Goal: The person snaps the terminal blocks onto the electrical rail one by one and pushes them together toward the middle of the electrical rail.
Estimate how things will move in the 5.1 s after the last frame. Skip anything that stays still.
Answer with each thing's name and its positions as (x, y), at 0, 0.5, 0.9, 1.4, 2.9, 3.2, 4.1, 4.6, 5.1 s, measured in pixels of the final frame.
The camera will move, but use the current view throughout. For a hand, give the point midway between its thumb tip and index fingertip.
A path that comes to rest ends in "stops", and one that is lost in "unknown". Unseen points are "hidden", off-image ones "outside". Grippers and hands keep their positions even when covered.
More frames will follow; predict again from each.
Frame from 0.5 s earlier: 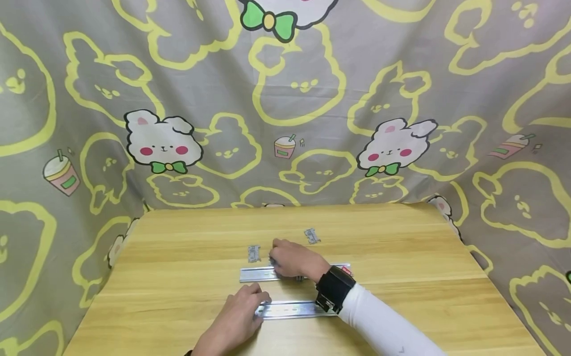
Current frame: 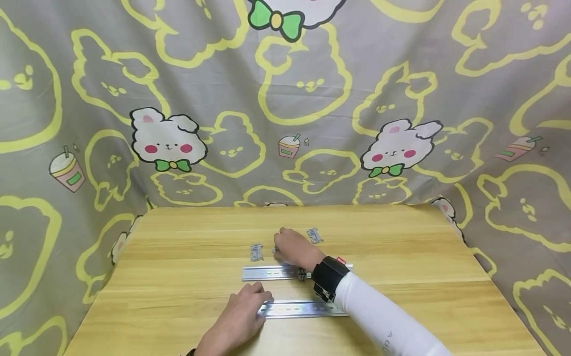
gray terminal block: (277, 253) (277, 252) (290, 245) (325, 254) (369, 301) (369, 301) (343, 303) (322, 305) (304, 306)
right hand: (277, 255) (277, 252) (290, 247) (321, 256) (370, 305) (371, 306) (344, 307) (323, 308) (306, 308)

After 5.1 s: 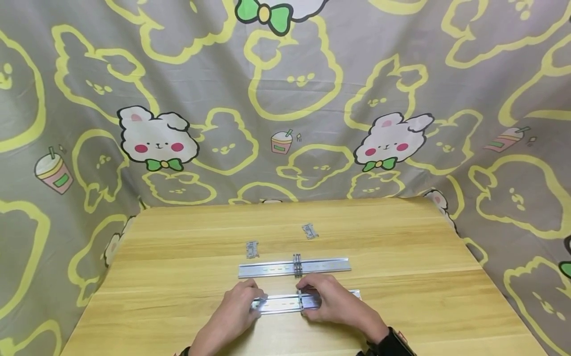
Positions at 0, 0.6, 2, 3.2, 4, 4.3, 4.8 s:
gray terminal block: (252, 249) (252, 249) (250, 250) (257, 252) (313, 294) (336, 299) (363, 297)
right hand: (301, 304) (299, 302) (248, 251) (255, 255) (309, 292) (334, 303) (364, 301)

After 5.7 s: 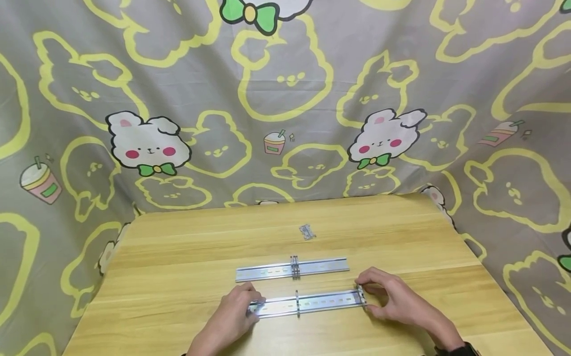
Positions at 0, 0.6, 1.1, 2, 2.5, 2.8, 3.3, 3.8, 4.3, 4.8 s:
gray terminal block: (361, 296) (353, 296) (328, 300) (304, 303) stops
gray terminal block: (307, 232) (307, 232) (307, 232) (307, 232) (307, 232) (307, 232) (307, 232) (305, 233) (307, 233) (325, 248)
right hand: (363, 299) (354, 300) (328, 304) (305, 306) (302, 306) (305, 298) (308, 243) (305, 235) (304, 238) (322, 250)

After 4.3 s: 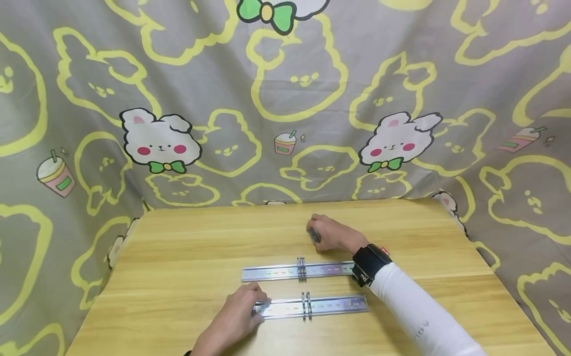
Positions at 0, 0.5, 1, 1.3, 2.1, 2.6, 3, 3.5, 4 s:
gray terminal block: (315, 235) (334, 251) (356, 288) (366, 297) (370, 301) (367, 301) (348, 304) (330, 305) (317, 307)
right hand: (312, 240) (330, 254) (354, 289) (367, 299) (373, 305) (370, 307) (350, 307) (332, 308) (318, 309)

